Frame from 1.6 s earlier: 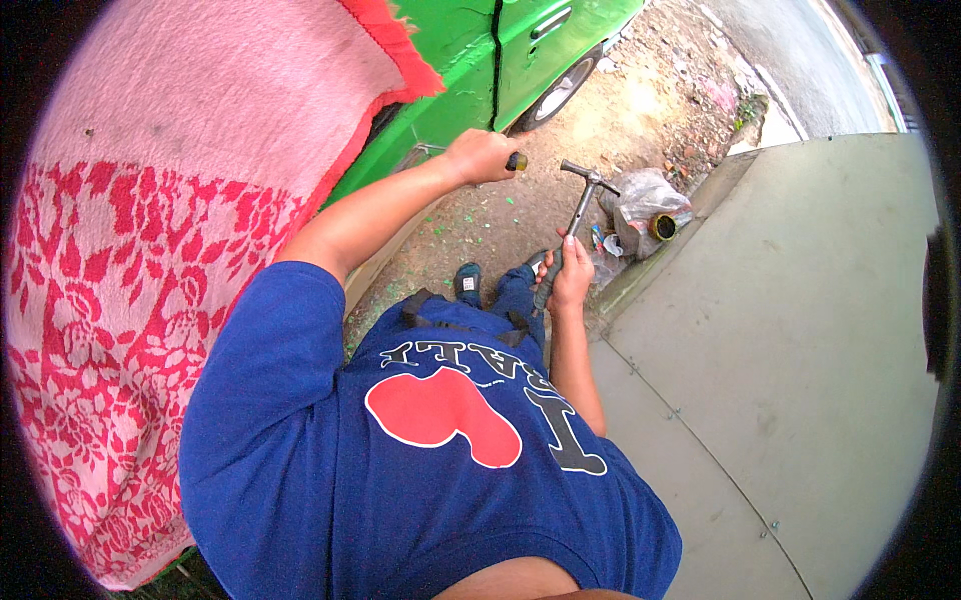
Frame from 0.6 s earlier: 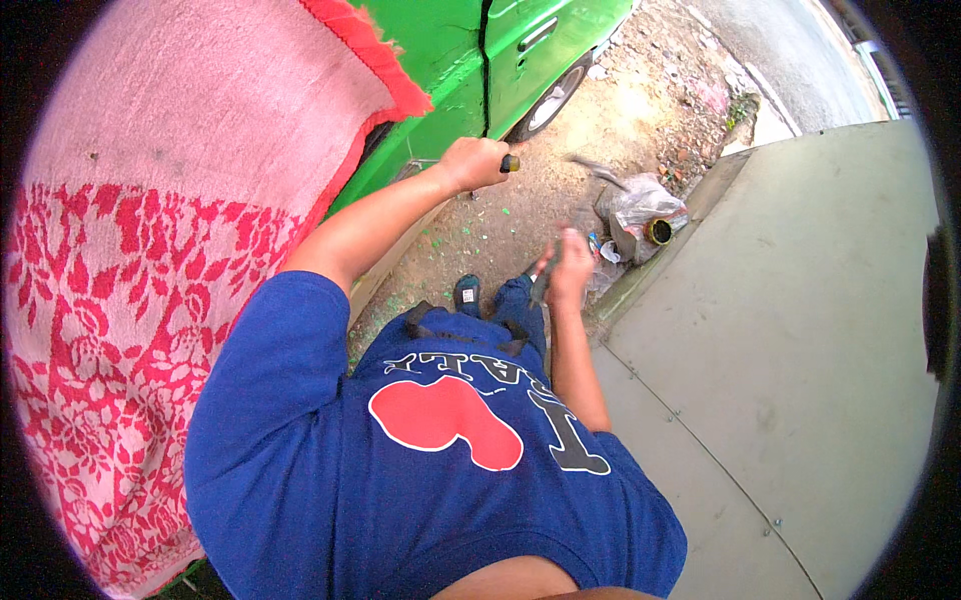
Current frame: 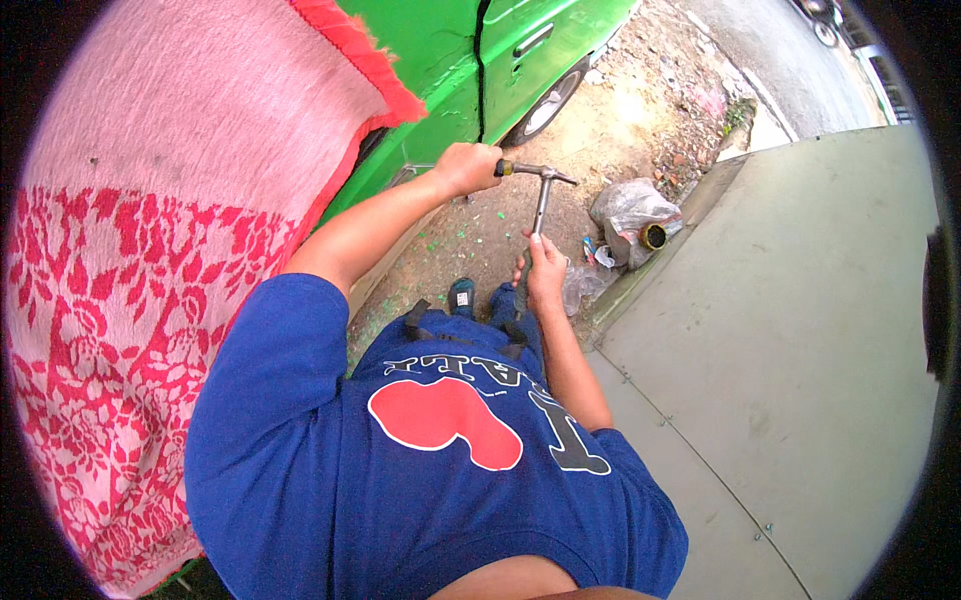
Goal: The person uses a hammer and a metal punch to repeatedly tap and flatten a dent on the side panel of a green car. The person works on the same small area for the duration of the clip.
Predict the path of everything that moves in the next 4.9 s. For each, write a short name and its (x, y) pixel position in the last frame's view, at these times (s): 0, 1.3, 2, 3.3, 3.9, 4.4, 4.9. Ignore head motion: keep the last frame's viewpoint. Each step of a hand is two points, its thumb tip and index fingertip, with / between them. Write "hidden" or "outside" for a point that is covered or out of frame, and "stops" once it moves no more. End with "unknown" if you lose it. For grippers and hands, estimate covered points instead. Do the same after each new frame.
metal hammer with grey grip: (538, 222) (570, 234) (573, 242) (582, 238) (586, 244) (562, 243) (567, 261)
metal punch with black and yellow handle: (497, 167) (489, 187) (497, 180) (495, 175) (491, 185) (476, 206) (480, 198)
left hand: (498, 176)/(488, 166) (493, 195)/(485, 179) (496, 190)/(487, 177) (493, 185)/(486, 174) (488, 195)/(480, 182) (485, 211)/(475, 196) (485, 206)/(477, 188)
right hand: (546, 233)/(534, 229) (565, 250)/(553, 241) (552, 253)/(542, 246) (558, 251)/(544, 243) (575, 256)/(564, 247) (556, 261)/(545, 253) (541, 272)/(531, 261)

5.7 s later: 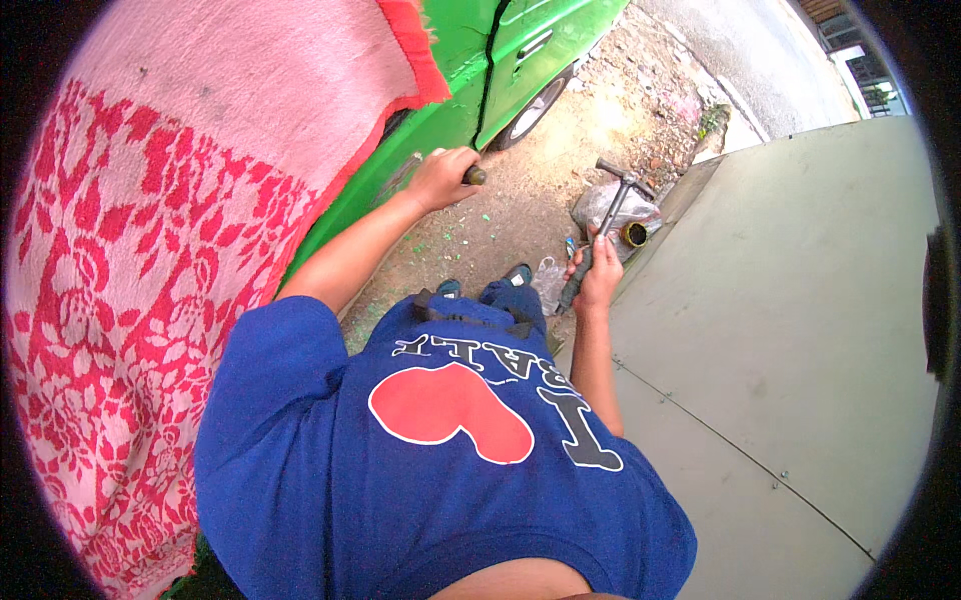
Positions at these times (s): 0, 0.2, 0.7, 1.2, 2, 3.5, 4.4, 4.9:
metal hammer with grey grip: (605, 225) (606, 184) (576, 97) (563, 88) (550, 107) (351, 189) (344, 193) (348, 200)
metal punch with black and yellow handle: (470, 175) (435, 189) (412, 216) (408, 209) (400, 215) (382, 201) (388, 219) (386, 221)
left hand: (476, 187)/(474, 166) (448, 194)/(440, 176) (428, 207)/(407, 202) (419, 206)/(401, 207) (413, 214)/(393, 212) (379, 194)/(366, 200) (384, 213)/(373, 227) (381, 213)/(371, 230)
right hand: (599, 237)/(589, 227) (604, 196)/(592, 188) (582, 107)/(568, 110) (570, 94)/(556, 101) (564, 117)/(550, 123) (383, 159)/(349, 169) (368, 169)/(342, 178) (365, 167)/(336, 189)

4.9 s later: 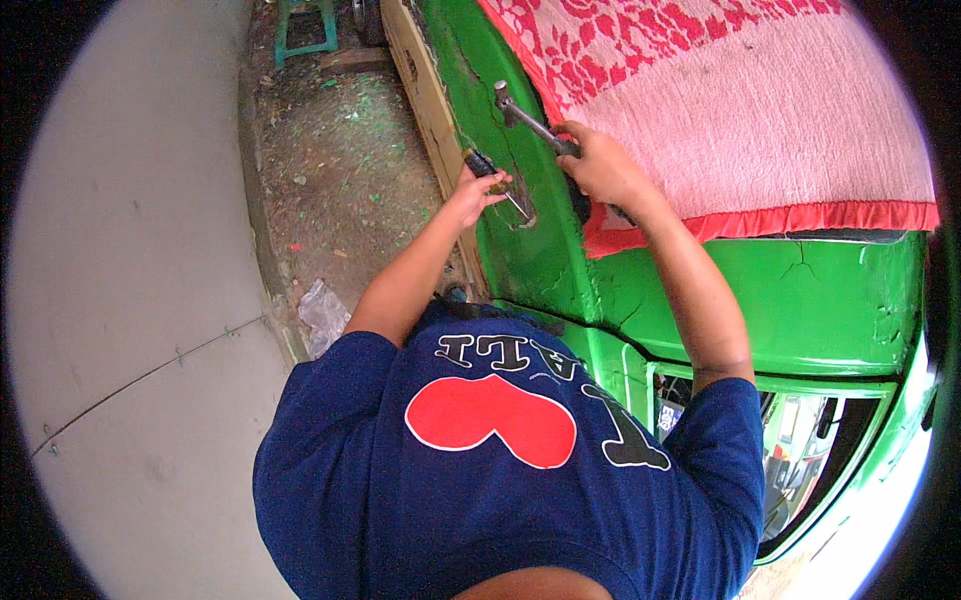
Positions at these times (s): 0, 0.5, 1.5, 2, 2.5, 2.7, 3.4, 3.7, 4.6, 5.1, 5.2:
metal hammer with grey grip: (547, 135) (546, 144) (512, 131) (517, 117) (508, 130) (488, 115) (503, 108) (512, 115) (514, 130) (510, 158) (504, 122)
metal punch with black and yellow handle: (490, 175) (488, 176) (506, 189) (490, 182) (493, 183) (493, 181) (495, 187) (487, 181) (491, 185) (491, 188) (491, 176)
left hand: (500, 175)/(489, 161) (499, 173)/(487, 159) (520, 195)/(513, 182) (503, 184)/(491, 172) (510, 184)/(497, 174) (509, 184)/(495, 171) (510, 191)/(498, 180) (503, 184)/(489, 176) (508, 188)/(493, 180) (509, 192)/(495, 182) (509, 185)/(495, 173)
right hand: (565, 161)/(560, 134) (565, 169)/(556, 139) (518, 135)/(502, 120) (526, 130)/(511, 108) (518, 140)/(503, 122) (503, 130)/(485, 111) (513, 120)/(497, 102) (522, 126)/(506, 106) (525, 142)/(508, 123) (533, 166)/(508, 155) (521, 138)/(500, 120)

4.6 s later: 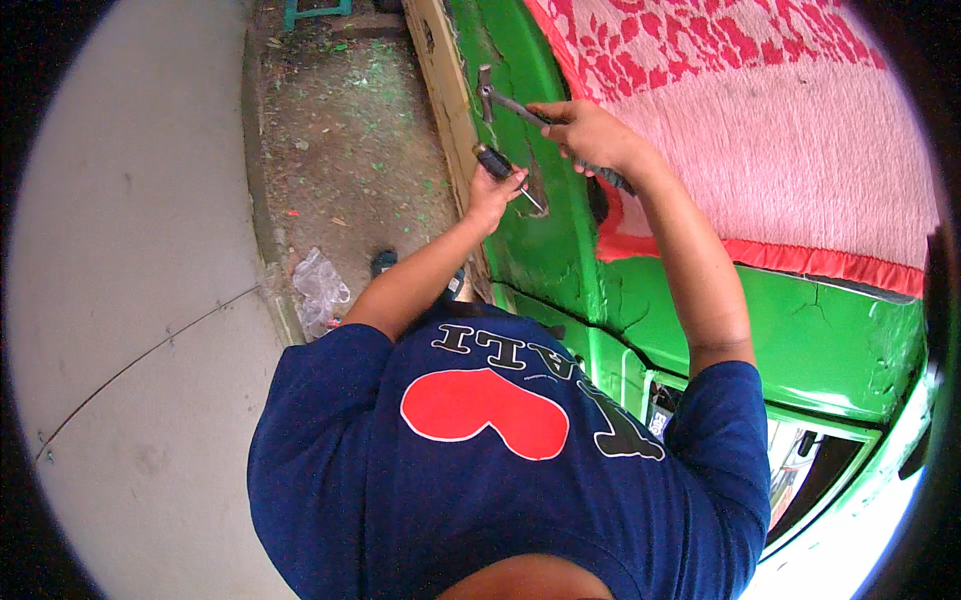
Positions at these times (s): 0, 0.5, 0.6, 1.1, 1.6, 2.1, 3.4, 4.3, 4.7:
metal hammer with grey grip: (536, 118) (529, 147) (528, 110) (532, 113) (512, 111) (516, 111) (551, 154) (565, 172) (550, 130)
right hand: (548, 134)/(530, 110) (553, 159)/(526, 144) (545, 129)/(522, 107) (540, 128)/(526, 103) (523, 125)/(504, 97) (530, 130)/(511, 102) (557, 194)/(551, 149) (564, 210)/(568, 187) (569, 168)/(560, 122)

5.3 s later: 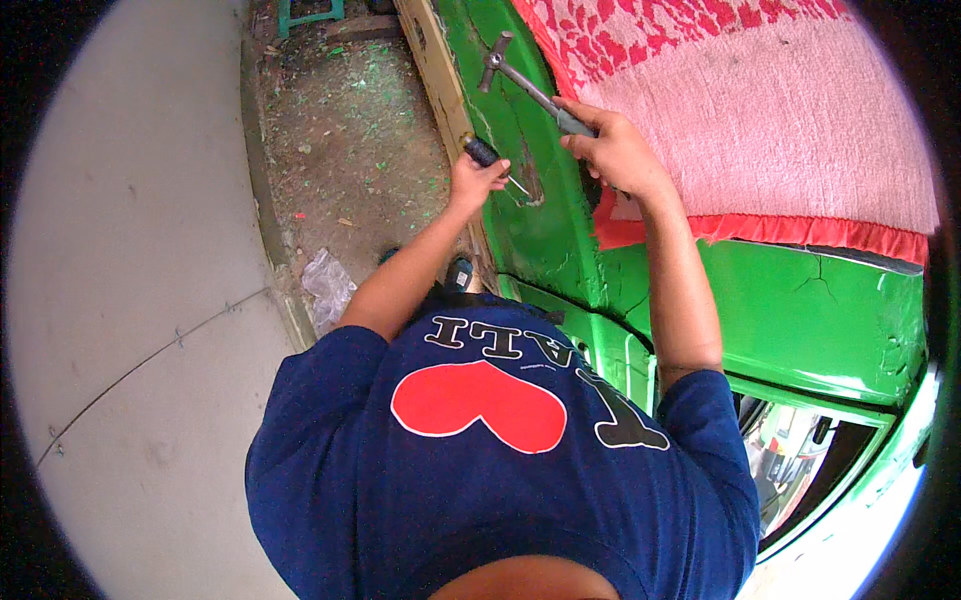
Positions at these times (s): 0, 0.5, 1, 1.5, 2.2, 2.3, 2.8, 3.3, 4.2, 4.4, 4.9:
metal hammer with grey grip: (550, 106) (554, 115) (551, 121) (538, 123) (537, 152) (533, 148) (568, 127) (567, 127) (568, 126) (567, 128) (558, 127)
metal punch with black and yellow handle: (491, 159) (492, 164) (499, 163) (500, 162) (520, 162) (524, 182) (499, 161) (490, 156) stops
left hand: (506, 160)/(493, 158) (506, 168)/(495, 159) (513, 168)/(504, 158) (517, 168)/(506, 155) (535, 176)/(525, 161) (538, 193)/(529, 175) (513, 164)/(500, 157) (507, 157)/(490, 151) stops
right hand: (571, 145)/(558, 104) (571, 156)/(559, 113) (569, 160)/(559, 120) (559, 156)/(546, 114) (562, 174)/(540, 139) (562, 178)/(543, 140) (587, 169)/(582, 129) (587, 170)/(580, 129) (587, 167)/(576, 123) (587, 168)/(577, 123) (579, 165)/(569, 125)

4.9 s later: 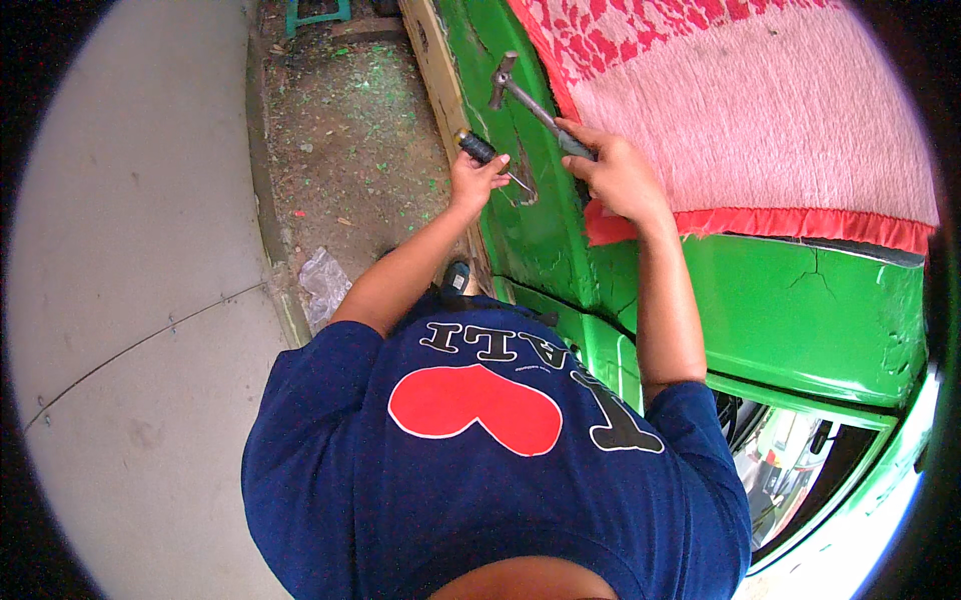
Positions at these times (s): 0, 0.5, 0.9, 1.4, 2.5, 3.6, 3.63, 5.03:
metal hammer with grey grip: (551, 124) (504, 130) (523, 107) (530, 111) (537, 105) (488, 97) (490, 101) (523, 110)
right hand: (571, 162)/(562, 123) (534, 146)/(508, 119) (540, 135)/(530, 95) (548, 146)/(540, 105) (555, 138)/(547, 103) (519, 135)/(503, 98) (525, 141)/(508, 107) (545, 140)/(534, 107)

